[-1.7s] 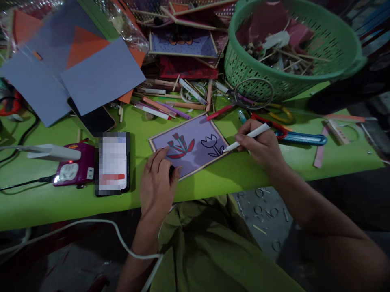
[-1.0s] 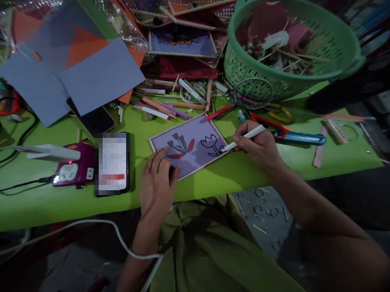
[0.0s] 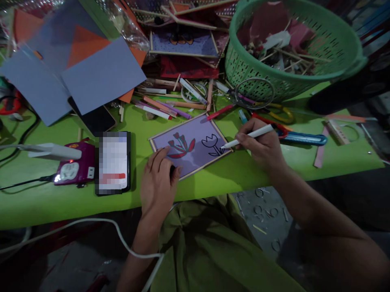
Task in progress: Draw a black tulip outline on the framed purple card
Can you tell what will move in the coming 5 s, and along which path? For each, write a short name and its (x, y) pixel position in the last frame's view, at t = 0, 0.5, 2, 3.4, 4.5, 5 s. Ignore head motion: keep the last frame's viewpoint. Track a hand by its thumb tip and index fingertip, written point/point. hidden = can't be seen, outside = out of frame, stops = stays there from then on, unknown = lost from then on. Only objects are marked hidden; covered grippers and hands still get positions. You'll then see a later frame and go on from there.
white marker with black tip: (247, 137) (236, 145) (240, 144) (249, 134) (224, 143) (218, 147)
black marker cap: (172, 170) (174, 170) (173, 171) (155, 176) (177, 152) (182, 156)
left hand: (178, 167)/(175, 172) (179, 167)/(176, 171) (180, 167)/(175, 171) (160, 174)/(166, 174) (178, 153)/(171, 152) (186, 158)/(179, 155)
right hand: (232, 134)/(239, 140) (220, 147)/(227, 149) (222, 144)/(233, 148) (243, 136)/(239, 133) (226, 143)/(226, 141) (216, 152)/(216, 149)

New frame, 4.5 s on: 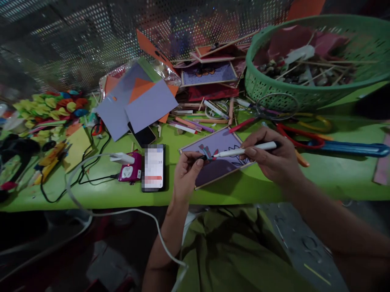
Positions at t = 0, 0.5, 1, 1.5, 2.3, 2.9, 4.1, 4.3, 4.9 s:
white marker with black tip: (246, 150) (241, 154) (231, 162) (223, 163) (176, 137) stops
black marker cap: (204, 158) (208, 162) (206, 164) (205, 164) (163, 136) stops
white marker with red ends: (184, 128) (184, 128) (184, 128) (184, 128) (183, 130) (199, 146) (291, 175) (301, 187) (274, 161)
left hand: (205, 158)/(199, 158) (211, 162)/(206, 161) (205, 162)/(207, 162) (206, 163)/(207, 163) (177, 162)/(184, 153) (188, 158)/(179, 145) (262, 186)/(250, 183) (268, 195)/(255, 190) (189, 169)/(186, 165)
right hand: (245, 150)/(247, 149) (237, 158)/(238, 155) (229, 158)/(231, 164) (227, 159)/(231, 166) (191, 134)/(188, 131) (209, 147)/(208, 145) (304, 168)/(280, 181) (311, 177)/(287, 186) (256, 160)/(252, 153)

